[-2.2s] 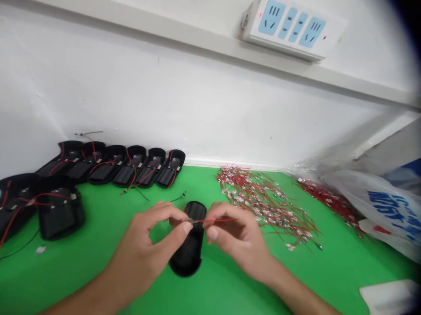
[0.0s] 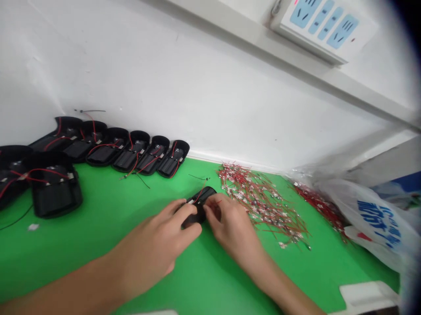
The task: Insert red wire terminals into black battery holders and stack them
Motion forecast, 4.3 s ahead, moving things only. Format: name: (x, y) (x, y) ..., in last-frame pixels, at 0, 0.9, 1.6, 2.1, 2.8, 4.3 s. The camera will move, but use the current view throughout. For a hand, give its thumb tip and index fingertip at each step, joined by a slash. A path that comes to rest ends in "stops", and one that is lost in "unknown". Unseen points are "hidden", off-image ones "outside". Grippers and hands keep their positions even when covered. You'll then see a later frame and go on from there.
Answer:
black battery holder: (199, 206) (188, 195) (190, 195) (188, 194) (189, 196) (186, 195)
left hand: (164, 239)/(193, 236) (186, 212)/(172, 207) (185, 213)/(174, 211) (185, 212)/(172, 207) (187, 213)/(174, 208) (183, 209)/(173, 203)
right hand: (207, 207)/(204, 211) (198, 194)/(198, 203) (198, 195)/(197, 200) (196, 198)/(203, 203) (198, 196)/(199, 203) (198, 198)/(199, 198)

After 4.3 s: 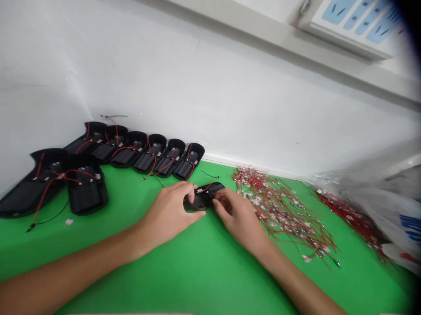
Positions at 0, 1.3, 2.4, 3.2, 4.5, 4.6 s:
black battery holder: (203, 197) (209, 200) (210, 203) (210, 205) (210, 192) (211, 191)
left hand: (200, 211)/(190, 205) (203, 216)/(193, 210) (206, 220)/(197, 213) (206, 222)/(198, 216) (202, 210)/(191, 206) (202, 208)/(191, 205)
right hand: (215, 200)/(215, 201) (226, 195)/(226, 200) (220, 206)/(223, 216) (221, 208)/(218, 214) (231, 196)/(233, 186) (234, 194)/(240, 183)

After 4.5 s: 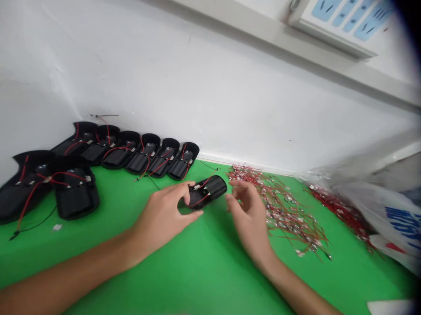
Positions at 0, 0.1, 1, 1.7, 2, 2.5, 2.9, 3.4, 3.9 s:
black battery holder: (205, 192) (206, 191) (212, 202) (214, 203) (214, 203) (214, 205) (213, 203) (190, 219) (153, 220)
red wire with metal terminal: (204, 198) (204, 197) (208, 209) (210, 209) (211, 208) (211, 210) (210, 208) hidden hidden
left hand: (197, 211)/(185, 207) (197, 209)/(185, 206) (198, 218)/(195, 220) (200, 221)/(200, 222) (200, 222)/(200, 224) (199, 223)/(201, 225) (200, 224)/(198, 223) (175, 224)/(189, 214) (167, 253)/(167, 220)
right hand: (226, 195)/(227, 186) (228, 193)/(235, 182) (216, 201)/(220, 188) (218, 203)/(224, 188) (217, 203)/(224, 188) (217, 203)/(223, 190) (212, 203)/(220, 190) (202, 215)/(205, 227) (199, 229)/(191, 230)

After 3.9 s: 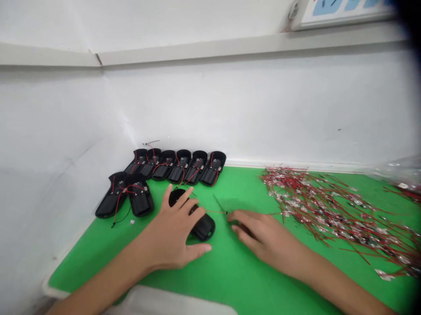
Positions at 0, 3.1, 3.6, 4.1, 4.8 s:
black battery holder: (193, 216) (150, 195) stops
left hand: (207, 244)/(205, 218) (251, 223)/(257, 235) (248, 228)/(253, 241) (228, 231)/(248, 211) (220, 219)/(222, 223)

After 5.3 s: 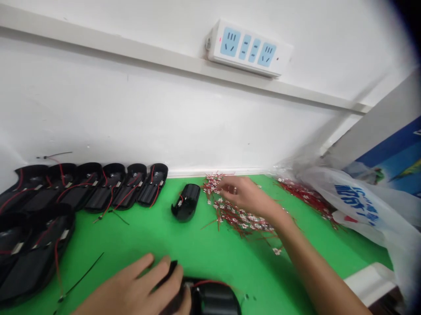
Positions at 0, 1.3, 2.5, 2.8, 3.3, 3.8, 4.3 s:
black battery holder: (201, 297) (200, 270) (184, 282) (184, 282) (186, 248) (178, 250) (178, 251)
red wire with metal terminal: hidden hidden (187, 258) (200, 238) (201, 238) (200, 240) (197, 243)
left hand: (180, 301)/(188, 290) (167, 296)/(196, 277) (152, 266)/(159, 270) (162, 274)/(170, 260) (170, 270)/(171, 264) (172, 269)/(167, 265) (178, 274)/(166, 273)
right hand: (222, 191)/(216, 194) (226, 202)/(222, 205) (164, 275)/(175, 264) (182, 235)/(192, 257) (198, 240)/(208, 252) (198, 245)/(207, 254) (196, 246)/(205, 256)

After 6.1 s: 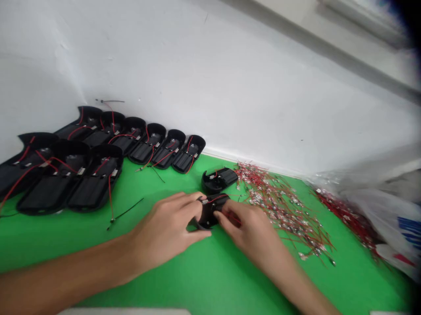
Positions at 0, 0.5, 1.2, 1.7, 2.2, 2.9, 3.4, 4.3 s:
black battery holder: (210, 212) (211, 210) (217, 214) (221, 210) (222, 210) (223, 209) (224, 210) (156, 209)
red wire with metal terminal: hidden (218, 213) (215, 227) (218, 219) (218, 220) (218, 219) (219, 220) hidden
left hand: (205, 230)/(197, 224) (204, 230)/(195, 223) (205, 230)/(195, 230) (202, 222)/(201, 230) (200, 224)/(205, 231) (201, 224)/(207, 232) (202, 225)/(208, 233) (119, 134)/(150, 140)
right hand: (219, 213)/(224, 224) (222, 213)/(217, 214) (242, 206)/(239, 199) (226, 211)/(231, 188) (224, 211)/(231, 193) (224, 209)/(230, 194) (224, 210)/(231, 196) (166, 219)/(169, 212)

